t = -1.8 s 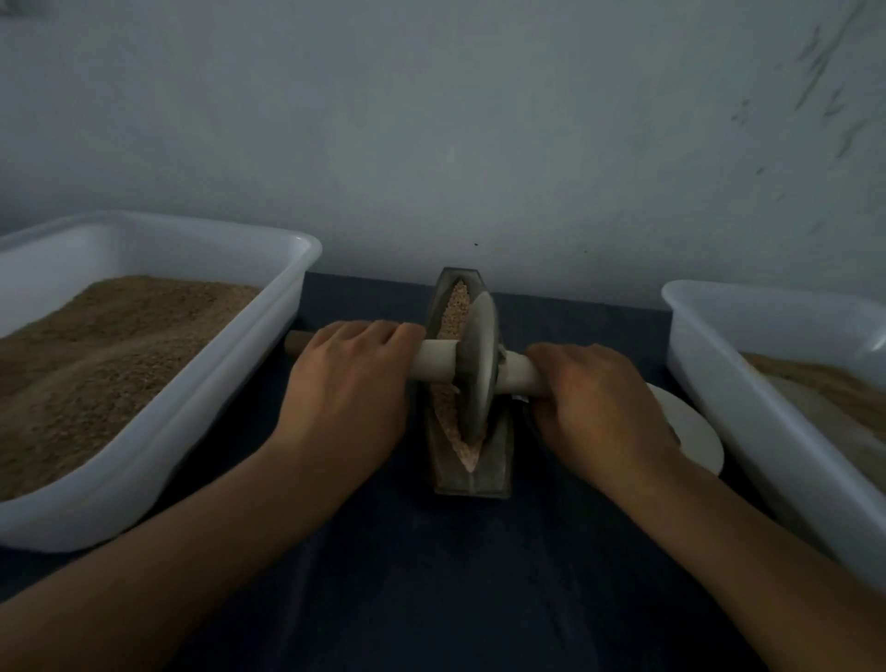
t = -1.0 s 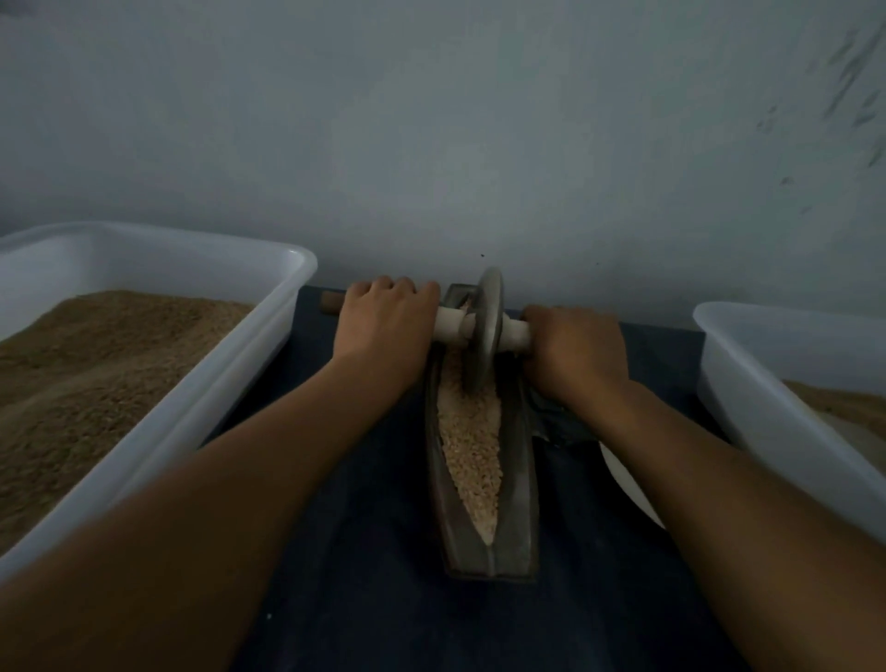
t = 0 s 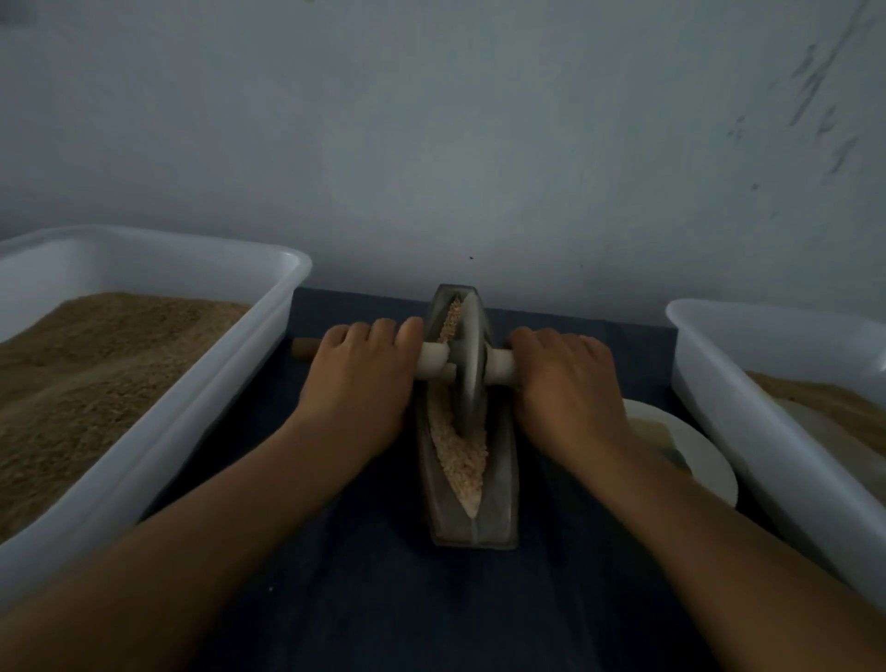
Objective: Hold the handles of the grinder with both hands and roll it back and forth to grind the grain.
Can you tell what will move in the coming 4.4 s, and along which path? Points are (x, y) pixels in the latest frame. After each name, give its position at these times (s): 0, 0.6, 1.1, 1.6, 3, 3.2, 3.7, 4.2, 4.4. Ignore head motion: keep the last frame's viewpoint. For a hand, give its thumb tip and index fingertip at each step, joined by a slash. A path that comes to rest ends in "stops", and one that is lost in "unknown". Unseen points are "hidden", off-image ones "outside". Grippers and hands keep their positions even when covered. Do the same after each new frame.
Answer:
metal grinding wheel with handles: (471, 363) (468, 338) (478, 393) (468, 355) (468, 360) (471, 336) (466, 359) (472, 384) (473, 357)
left hand: (409, 387)/(417, 320) (407, 355)/(413, 305) (406, 430)/(422, 346) (407, 388)/(416, 313) (397, 376)/(409, 336) (411, 346)/(417, 308) (399, 383)/(405, 343) (399, 421)/(407, 372) (405, 378)/(412, 337)
right hand: (520, 374)/(517, 360) (514, 356)/(521, 345) (536, 445)/(535, 384) (524, 370)/(525, 357) (526, 380)/(519, 351) (510, 358)/(518, 339) (524, 382)/(516, 349) (523, 422)/(518, 368) (526, 375)/(517, 352)

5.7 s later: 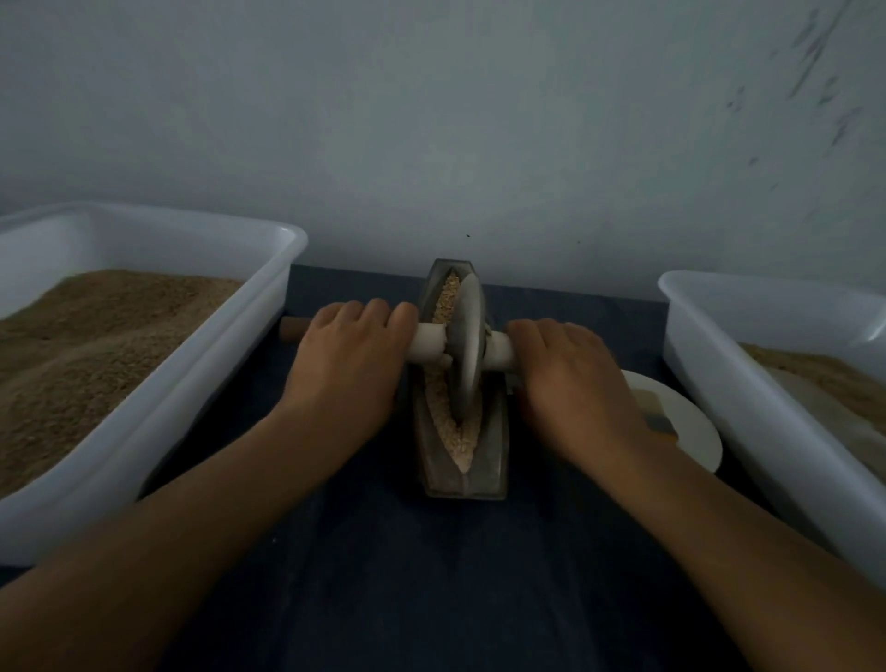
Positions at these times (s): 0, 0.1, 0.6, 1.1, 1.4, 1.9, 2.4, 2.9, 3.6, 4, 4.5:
metal grinding wheel with handles: (468, 346) (468, 334) (463, 300) (467, 354) (467, 355) (464, 295) (469, 330) (468, 363) (466, 298) (471, 341) (472, 362)
left hand: (394, 375)/(406, 328) (400, 354)/(411, 307) (400, 305)/(403, 278) (401, 369)/(398, 336) (397, 381)/(398, 343) (399, 297)/(405, 272) (408, 335)/(408, 314) (404, 393)/(407, 344) (404, 309)/(415, 264) (406, 362)/(411, 324) (387, 406)/(403, 332)
right hand: (524, 377)/(515, 341) (520, 357)/(512, 326) (515, 318)/(510, 293) (535, 395)/(524, 354) (532, 387)/(527, 359) (514, 309)/(507, 282) (522, 358)/(522, 339) (529, 407)/(530, 349) (506, 320)/(510, 296) (513, 368)/(513, 345) (530, 401)/(528, 363)

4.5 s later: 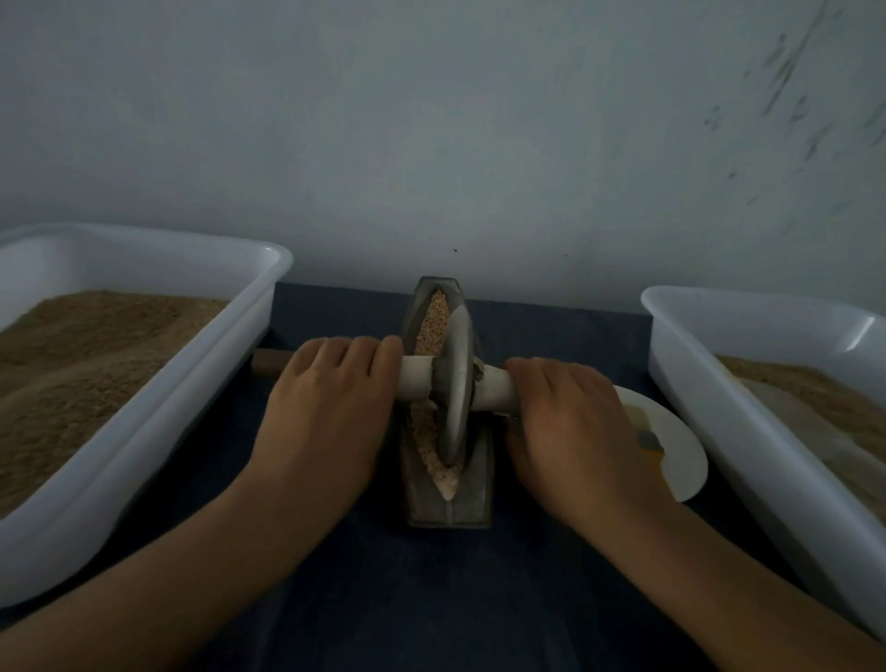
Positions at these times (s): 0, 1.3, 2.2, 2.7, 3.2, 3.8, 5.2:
metal grinding wheel with handles: (457, 382) (450, 376) (445, 313) (455, 369) (457, 357) (442, 325) (448, 314)
left hand: (372, 429)/(387, 353) (375, 405)/(376, 361) (381, 324)/(387, 294) (384, 391)/(388, 352) (390, 390)/(401, 330) (377, 347)/(372, 316) (388, 331)/(383, 299)
right hand: (515, 422)/(513, 383) (505, 399)/(499, 363) (489, 321)/(489, 307) (508, 392)/(499, 369) (502, 386)/(493, 335) (495, 338)/(491, 317) (498, 315)/(492, 303)

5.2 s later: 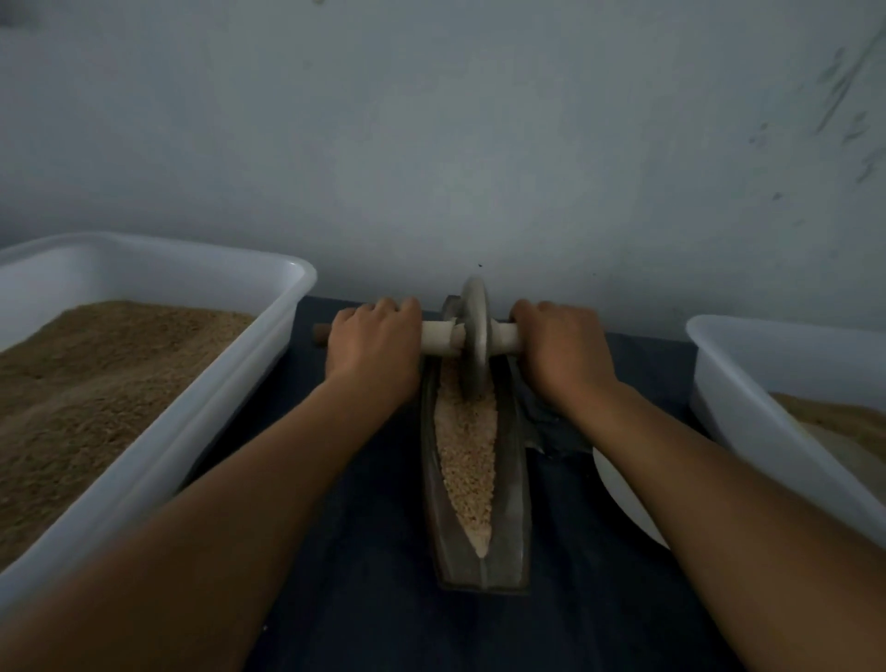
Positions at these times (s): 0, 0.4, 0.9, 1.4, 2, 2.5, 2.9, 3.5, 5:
metal grinding wheel with handles: (476, 338) (481, 384) (478, 403) (475, 332) (484, 400) (483, 392) (474, 336) (477, 402) (479, 399)
left hand: (413, 354)/(409, 320) (402, 391)/(396, 366) (405, 441)/(403, 373) (404, 347)/(409, 300) (409, 416)/(407, 383) (411, 421)/(418, 364) (403, 348)/(417, 316) (396, 421)/(395, 394) (393, 412)/(393, 393)
right hand: (529, 341)/(523, 328) (538, 414)/(537, 393) (544, 429)/(541, 399) (524, 345)/(528, 325) (538, 435)/(534, 402) (536, 417)/(533, 390) (523, 343)/(520, 316) (535, 432)/(530, 399) (540, 414)/(542, 405)

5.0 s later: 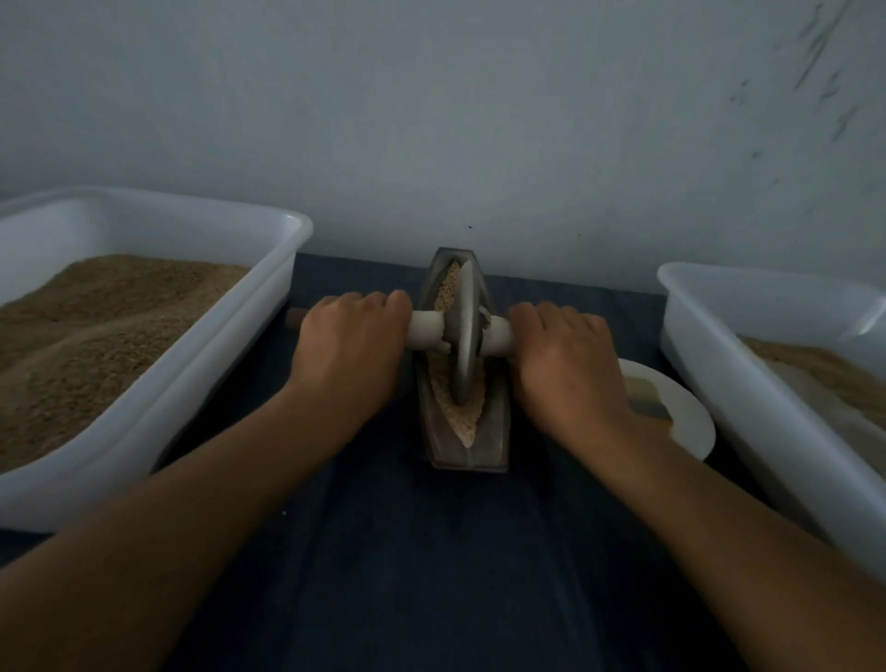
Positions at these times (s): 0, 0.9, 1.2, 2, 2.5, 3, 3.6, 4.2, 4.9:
metal grinding wheel with handles: (467, 333) (465, 285) (474, 300) (475, 330) (464, 280) (472, 325) (471, 323) (471, 290) (468, 343)
left hand: (390, 347)/(389, 326) (402, 288)/(404, 270) (406, 297)/(408, 275) (408, 343)/(407, 302) (403, 289)/(406, 240) (399, 331)/(396, 303) (400, 334)/(405, 280) (402, 286)/(403, 269) (397, 365)/(394, 331)
right hand: (521, 345)/(524, 336) (501, 295)/(502, 275) (506, 322)/(511, 305) (525, 357)/(524, 335) (508, 296)/(501, 258) (512, 350)/(521, 328) (524, 341)/(526, 325) (506, 308)/(511, 275) (521, 371)/(520, 342)

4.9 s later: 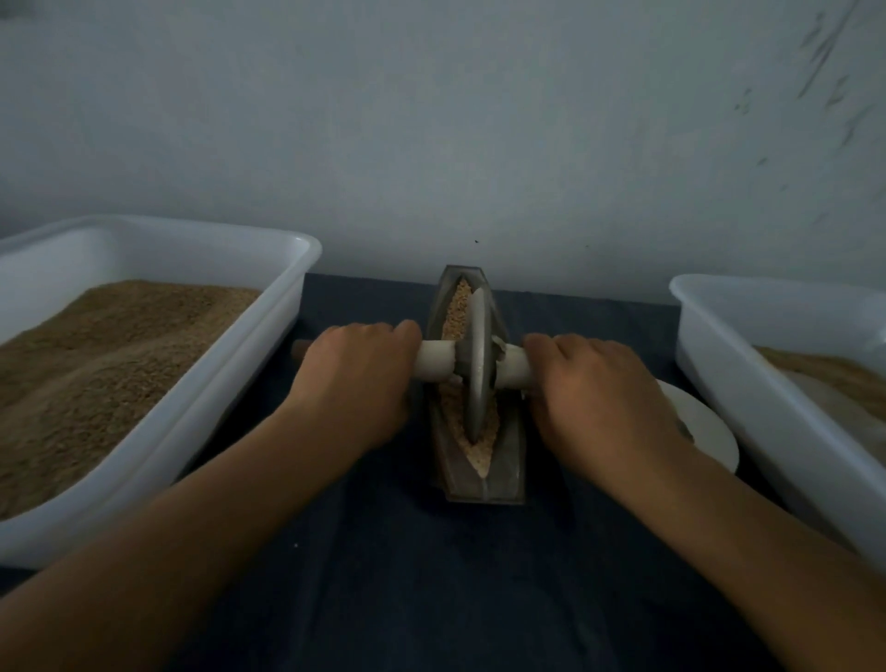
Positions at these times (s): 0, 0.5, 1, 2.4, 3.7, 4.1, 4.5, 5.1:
metal grinding wheel with handles: (479, 363) (470, 305) (474, 326) (471, 314) (474, 309) (480, 315) (481, 360) (478, 331)
left hand: (408, 386)/(404, 352) (409, 312)/(414, 284) (405, 342)/(404, 316) (405, 327)/(409, 306) (413, 301)/(417, 291) (414, 313)/(416, 294) (409, 373)/(405, 347) (409, 324)/(413, 304)
right hand: (534, 390)/(532, 361) (515, 315)/(516, 278) (525, 328)/(533, 321) (516, 314)/(519, 305) (511, 320)/(512, 300) (516, 335)/(521, 317) (535, 379)/(535, 363) (528, 344)/(529, 323)

